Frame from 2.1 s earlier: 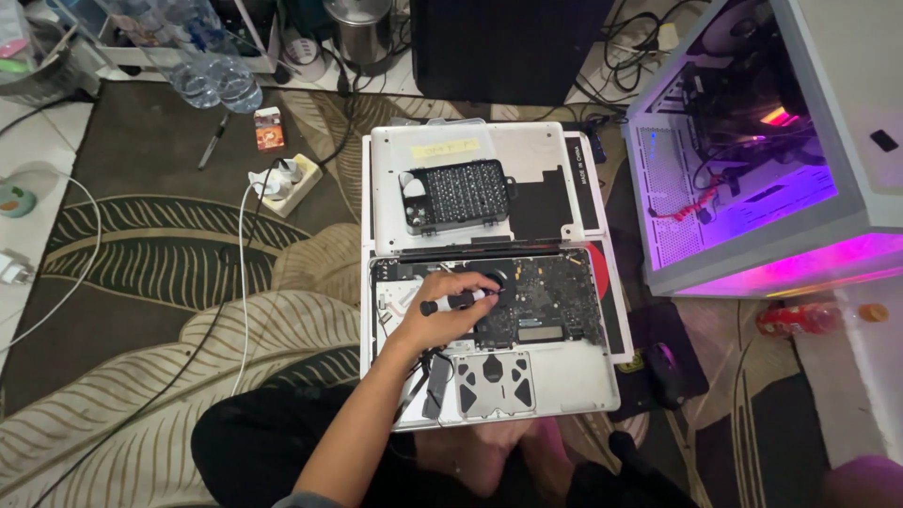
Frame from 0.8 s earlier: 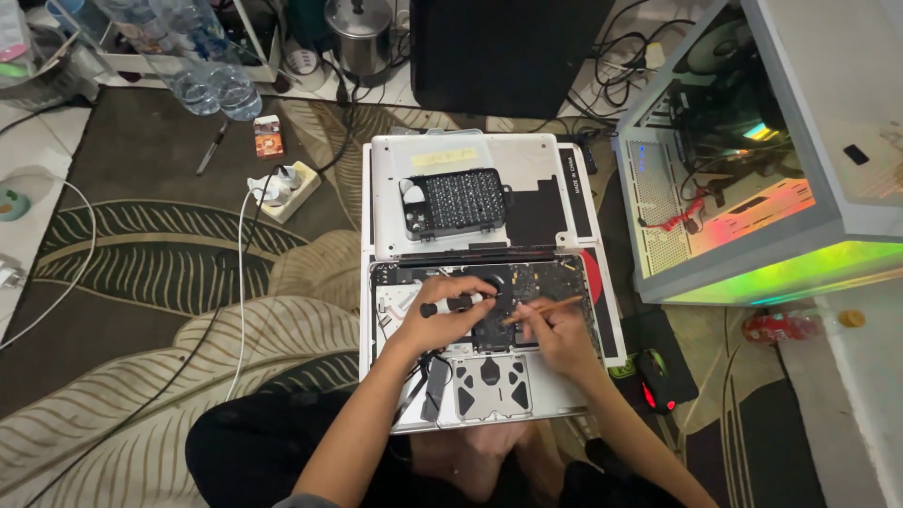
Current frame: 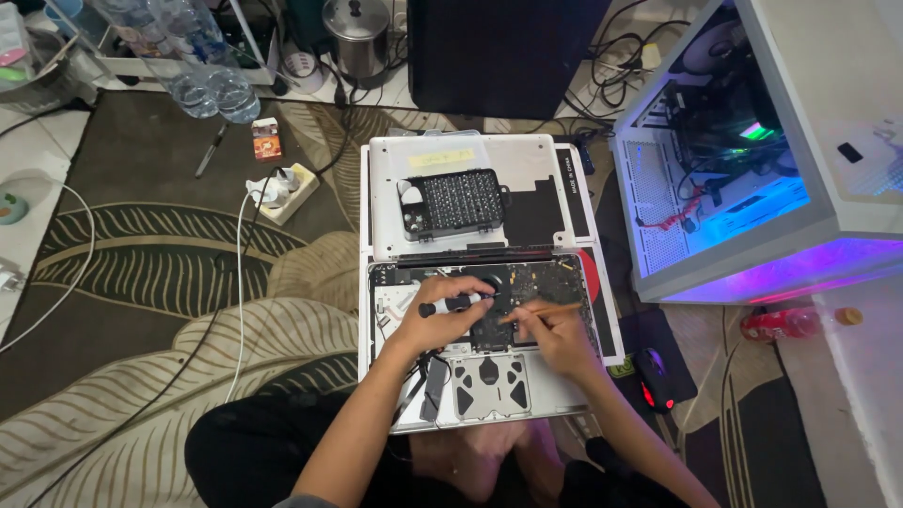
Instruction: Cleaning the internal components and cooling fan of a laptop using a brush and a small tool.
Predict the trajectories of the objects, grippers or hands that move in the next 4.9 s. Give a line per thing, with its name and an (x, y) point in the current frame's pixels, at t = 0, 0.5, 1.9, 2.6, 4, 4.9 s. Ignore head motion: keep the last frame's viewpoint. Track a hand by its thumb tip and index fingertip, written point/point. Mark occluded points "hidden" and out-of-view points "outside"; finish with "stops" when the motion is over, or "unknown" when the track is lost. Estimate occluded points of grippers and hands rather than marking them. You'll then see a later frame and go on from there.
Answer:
orange-handled cleaning brush: (538, 313) (538, 310) (516, 294) (517, 292) (533, 283) (540, 286)
black and silver precision screwdriver: (453, 303) (453, 304) (458, 281) stops
left hand: (485, 303)/(491, 292) (482, 302)/(492, 294) (487, 275)/(494, 266) stops
right hand: (518, 313)/(513, 332) (522, 308)/(515, 327) (498, 291)/(502, 317) (499, 290)/(497, 310) (516, 283)/(510, 300) (528, 285)/(525, 301)

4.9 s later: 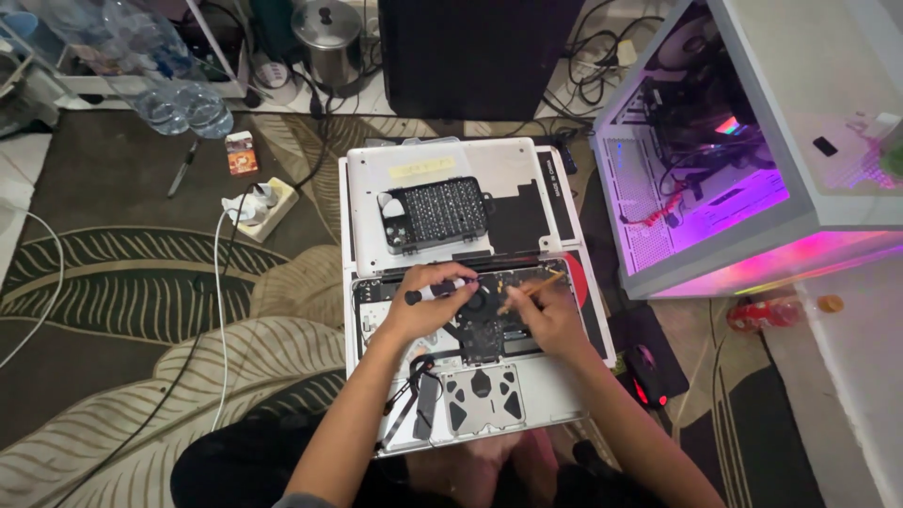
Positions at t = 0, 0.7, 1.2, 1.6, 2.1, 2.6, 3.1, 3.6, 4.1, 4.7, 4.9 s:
orange-handled cleaning brush: (526, 292) (531, 292) (544, 289) (564, 285) (580, 284) (593, 284) (575, 287) (564, 288) (605, 335) (595, 325) (599, 327)
right hand: (514, 292)/(511, 308) (514, 290)/(514, 310) (531, 283)/(526, 303) (549, 280)/(543, 298) (569, 273)/(558, 288) (585, 272)/(571, 296) (560, 278)/(553, 295) (550, 279)/(543, 294) (586, 324)/(576, 340) (577, 314)/(569, 337) (581, 316)/(573, 338)

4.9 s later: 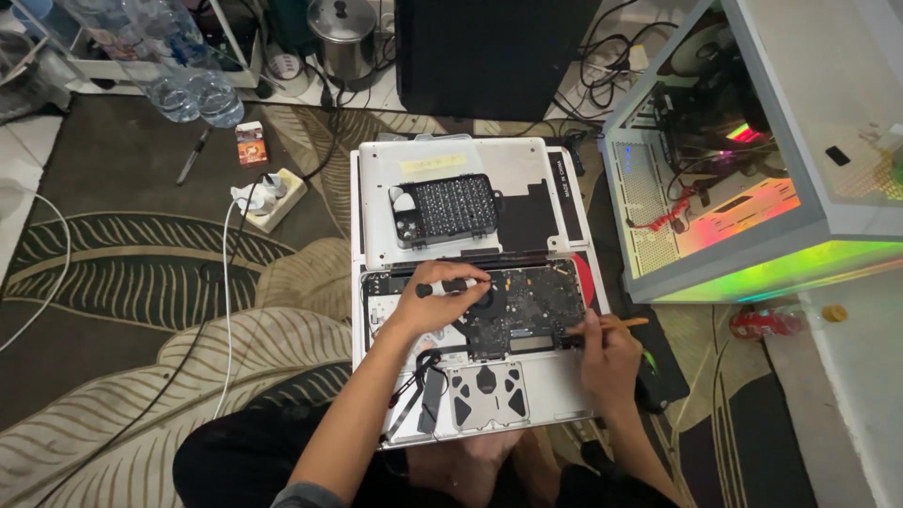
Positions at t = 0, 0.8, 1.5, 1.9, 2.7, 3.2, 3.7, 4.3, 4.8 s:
right hand: (588, 314)/(579, 336) (591, 314)/(581, 336) (598, 314)/(586, 334) (595, 314)/(583, 344) (595, 318)/(583, 344) (597, 314)/(584, 343) (607, 312)/(588, 335) stops

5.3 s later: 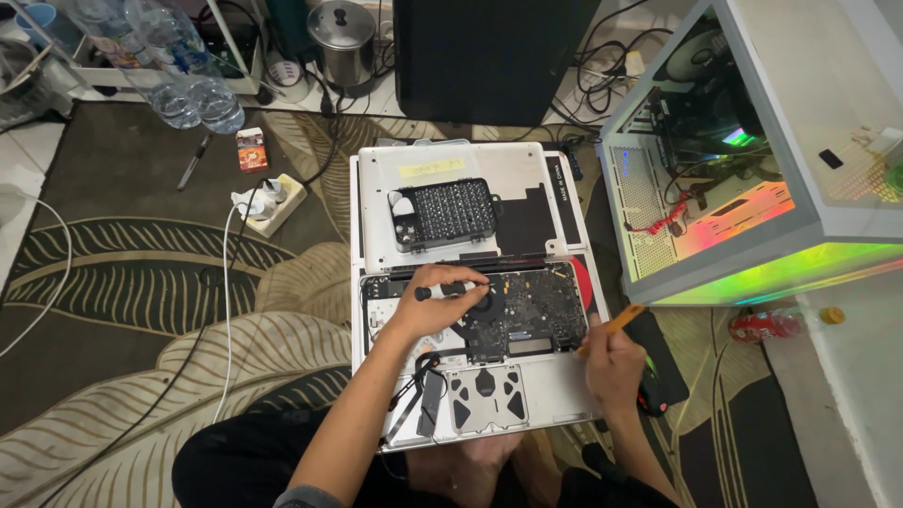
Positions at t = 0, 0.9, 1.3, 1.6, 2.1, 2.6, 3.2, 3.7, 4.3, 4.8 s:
right hand: (594, 321)/(583, 347) (584, 324)/(579, 352) (603, 318)/(591, 339) (605, 318)/(589, 344) (608, 318)/(592, 341) (609, 318)/(593, 340) (609, 319)/(593, 338) (606, 320)/(588, 350) (603, 322)/(588, 350) (613, 319)/(593, 342)

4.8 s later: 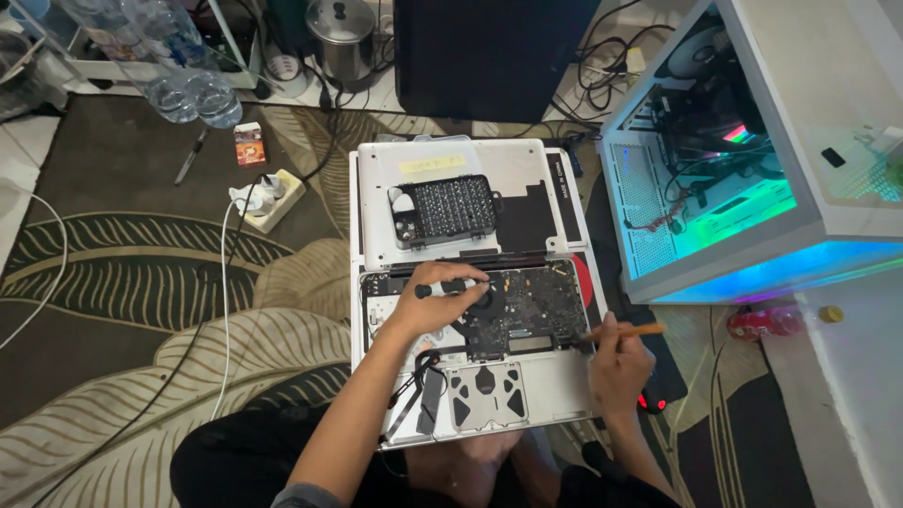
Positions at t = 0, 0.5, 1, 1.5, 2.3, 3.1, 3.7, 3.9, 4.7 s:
right hand: (614, 316)/(593, 339) (611, 317)/(590, 346) (604, 320)/(586, 350) (605, 319)/(588, 347) (609, 319)/(590, 350) (607, 323)/(599, 352) (606, 323)/(593, 345) (602, 322)/(586, 352) (593, 323)/(581, 349)

